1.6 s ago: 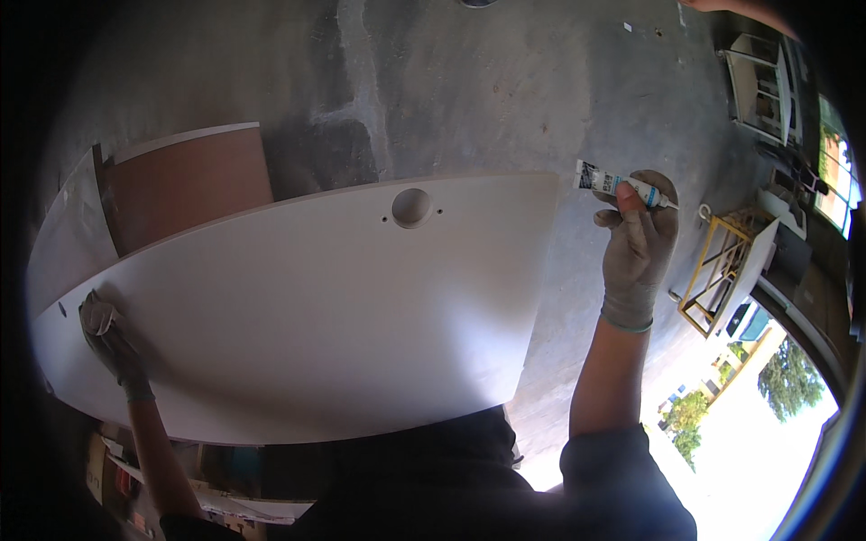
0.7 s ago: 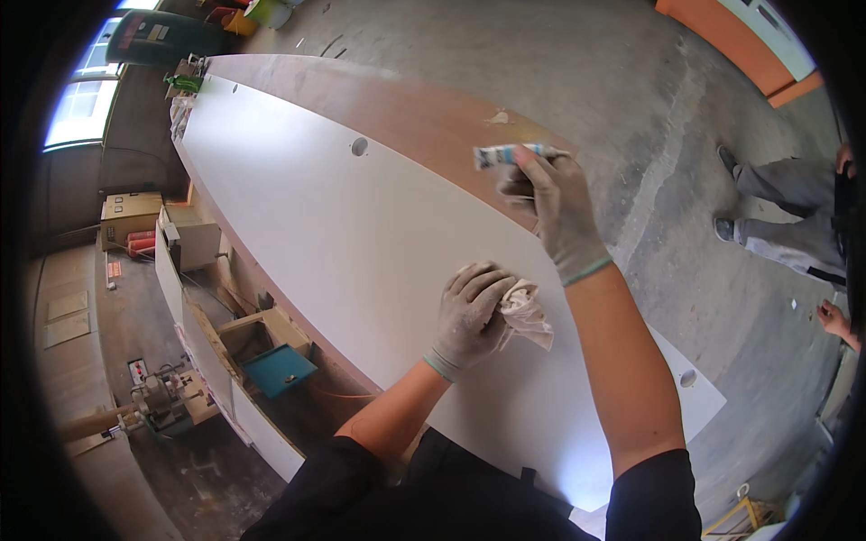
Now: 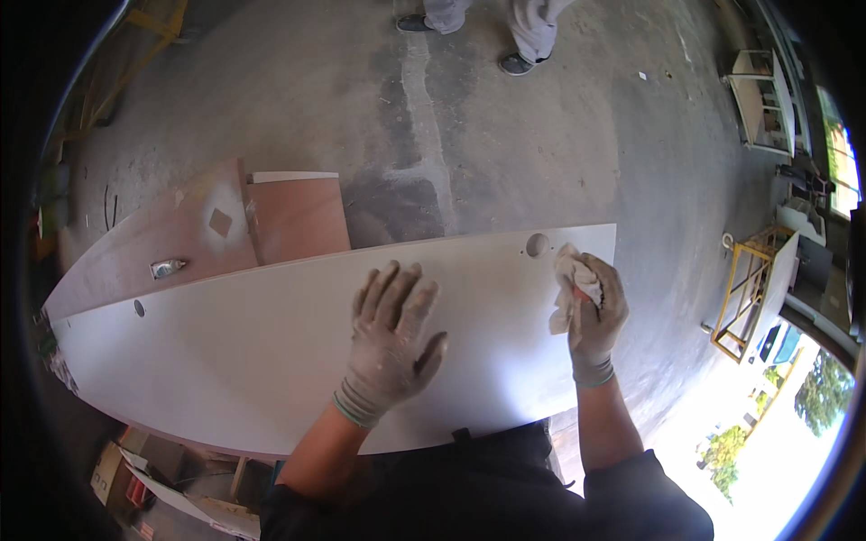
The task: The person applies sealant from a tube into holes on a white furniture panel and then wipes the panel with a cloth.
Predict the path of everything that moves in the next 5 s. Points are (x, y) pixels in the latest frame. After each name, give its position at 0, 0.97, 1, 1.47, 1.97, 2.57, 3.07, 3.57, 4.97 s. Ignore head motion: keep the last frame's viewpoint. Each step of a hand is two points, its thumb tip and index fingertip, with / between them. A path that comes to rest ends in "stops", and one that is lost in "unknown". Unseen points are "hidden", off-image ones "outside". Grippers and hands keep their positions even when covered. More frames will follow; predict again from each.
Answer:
crumpled white wiping cloth: (572, 284) (553, 251) (557, 250) (576, 248) (581, 247) (575, 247) (564, 247) (559, 251) (542, 251)
long white furniture panel: (298, 345) (397, 339) stops
left hand: (437, 334)/(433, 282) (395, 253)/(388, 235) stops
right hand: (583, 284)/(586, 259) (566, 268)/(565, 237) (564, 269)/(563, 238) (566, 265)/(569, 237) (574, 264)/(579, 236) (577, 265)/(582, 233) (577, 259)/(577, 229) (560, 269)/(563, 239) (546, 267)/(550, 240)

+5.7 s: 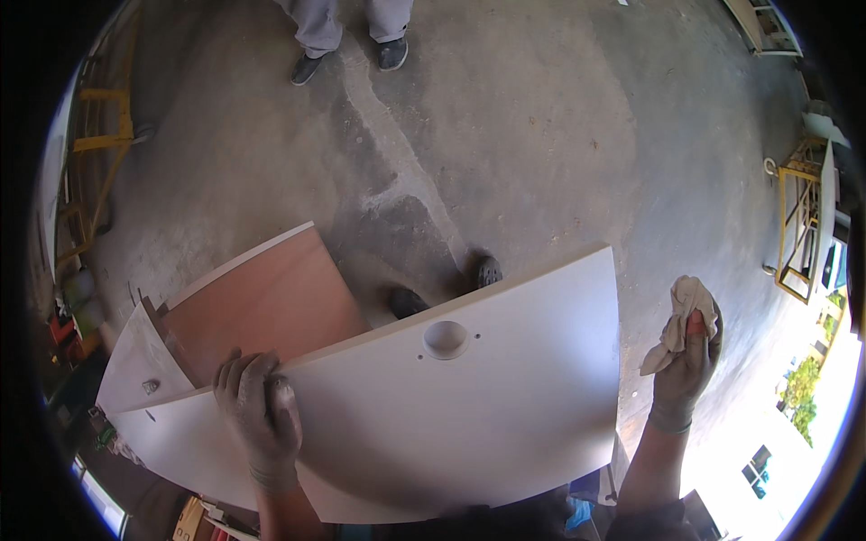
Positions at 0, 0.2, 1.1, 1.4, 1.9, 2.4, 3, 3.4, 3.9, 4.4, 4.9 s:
crumpled white wiping cloth: (681, 318) (661, 317) (587, 406) hidden hidden hidden (584, 433) hidden hidden hidden hidden
long white furniture panel: (355, 430) (350, 445) (324, 401) (426, 304) (469, 255) (445, 253) (445, 302) (454, 281) (235, 422) (223, 453) (223, 448)
left hand: (283, 381)/(271, 358) (290, 364)/(283, 355) (306, 283)/(300, 291) (290, 227)/(293, 226) (308, 202)/(298, 212) (283, 214)/(277, 223) (273, 251)/(261, 242) (296, 223)/(285, 213) (343, 290)/(315, 274) (345, 342)/(302, 296) (359, 344)/(307, 288)
right hand: (690, 318)/(697, 296) (677, 310)/(669, 292) (578, 408)/(584, 392) (592, 446)/(590, 437) (555, 482)/(556, 475) (552, 470)/(552, 465) (549, 452)/(551, 447) (597, 413)/(596, 404) (647, 470)/(651, 472) (623, 370)/(631, 349) (616, 373)/(616, 353)

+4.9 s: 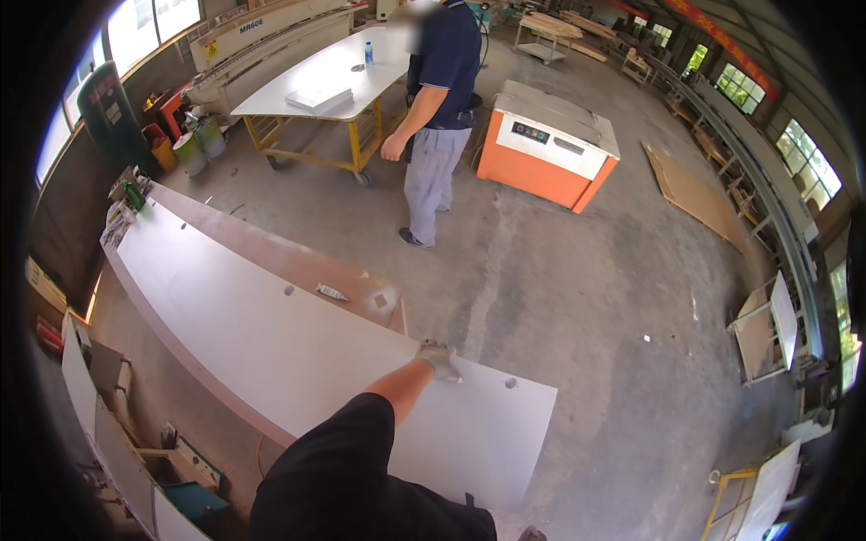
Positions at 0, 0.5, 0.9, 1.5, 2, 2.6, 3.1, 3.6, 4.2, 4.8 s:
crumpled white wiping cloth: hidden (516, 535) (535, 502) (518, 492) (534, 448) (541, 439) stops
long white furniture panel: (298, 354) (321, 367) (410, 416) (430, 425) (441, 421) stops
left hand: (458, 382)/(449, 354) (451, 378)/(438, 348) (442, 368)/(439, 347) (442, 346)/(433, 337) (444, 350)/(436, 345) stops
right hand: (523, 507)/(528, 499) (531, 521)/(527, 518) (539, 505)/(545, 494) (516, 500)/(524, 483) (535, 454)/(538, 442) (541, 437)/(544, 429) stops

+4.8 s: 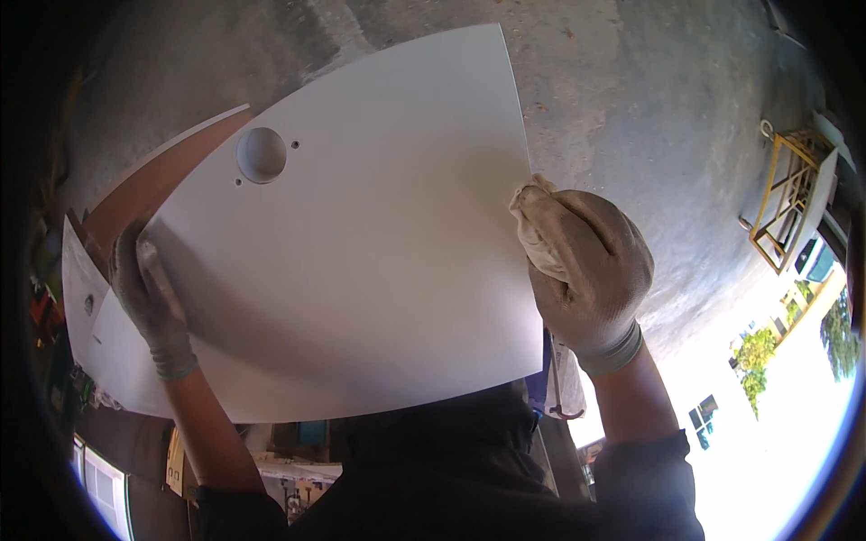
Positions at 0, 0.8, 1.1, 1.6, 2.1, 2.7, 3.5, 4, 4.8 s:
crumpled white wiping cloth: (537, 230) (555, 193) (560, 265) (556, 312) (540, 262) (420, 341) (115, 324) (94, 341) (93, 355)
long white furniture panel: (291, 281) (290, 276) (292, 281) (287, 281) (290, 285) (145, 321) stops
left hand: (144, 242)/(142, 221) (141, 241)/(140, 218) (141, 240)/(142, 220) (140, 230)/(143, 219) (142, 230)/(116, 203) (189, 381)/(167, 378) (146, 377)/(142, 384) (126, 380)/(126, 387) (117, 379)/(110, 381)
right hand: (526, 220)/(537, 203) (558, 194)/(544, 177) (556, 246)/(544, 228) (548, 297)/(543, 283) (537, 280)/(537, 240) (426, 361)/(419, 330) (138, 339)/(114, 319) (107, 347)/(93, 338) (102, 362)/(96, 357)

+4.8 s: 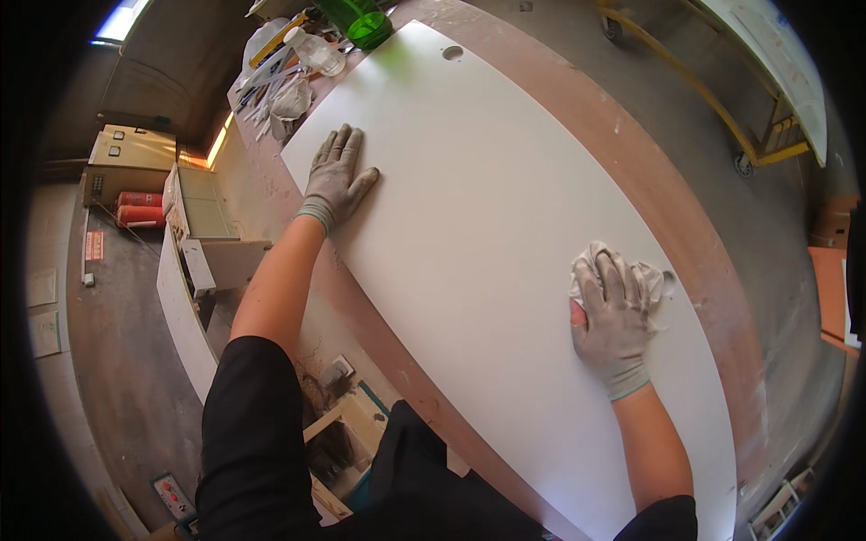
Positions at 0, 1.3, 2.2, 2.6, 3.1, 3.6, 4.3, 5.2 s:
crumpled white wiping cloth: (616, 276) (455, 12) (427, 34) (429, 33) (432, 39) (462, 102) (571, 375) outside
left hand: (371, 174)/(354, 131) (351, 131)/(362, 99) (350, 139)/(361, 106) (350, 138)/(362, 105) (352, 136)/(363, 103) (356, 130)/(366, 98) (424, 270)/(442, 223) (503, 302)/(509, 261)
right hand: (585, 302)/(590, 265) (425, 32)/(417, 30) (433, 38)/(426, 32) (433, 36)/(428, 33) (434, 42)/(428, 37) (457, 127)/(452, 106) (546, 369)/(580, 354) outside

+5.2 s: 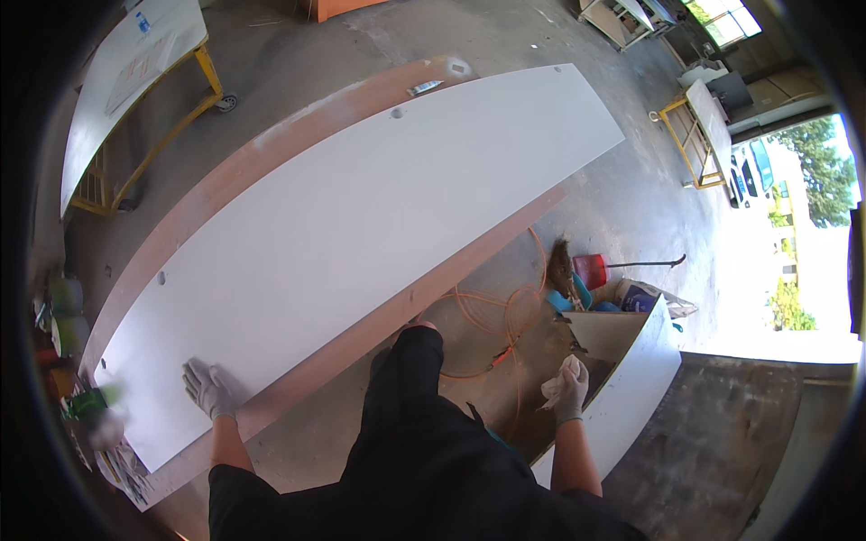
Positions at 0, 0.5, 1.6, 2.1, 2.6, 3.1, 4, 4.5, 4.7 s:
crumpled white wiping cloth: (562, 383) (582, 241) (569, 91) (574, 79) (604, 74) hidden hidden hidden hidden
long white furniture panel: (365, 243) (365, 243) (436, 185) (443, 172) (455, 164) (439, 179) (556, 162) (564, 190) (563, 192)
left hand: (210, 369)/(188, 362) (297, 298)/(270, 306) (492, 204)/(468, 240) (492, 197)/(466, 236) (498, 203)/(466, 232) (480, 187)/(448, 234) (308, 265)/(305, 279) (321, 383)/(308, 370) (314, 405)/(295, 395)
right hand: (565, 370)/(573, 358) (582, 236)/(581, 222) (558, 67)/(547, 79) (565, 62)/(551, 73) (592, 56)/(582, 60) (632, 59)/(621, 59) (671, 102)/(660, 99) (682, 114)/(676, 116) (676, 115)/(675, 119)

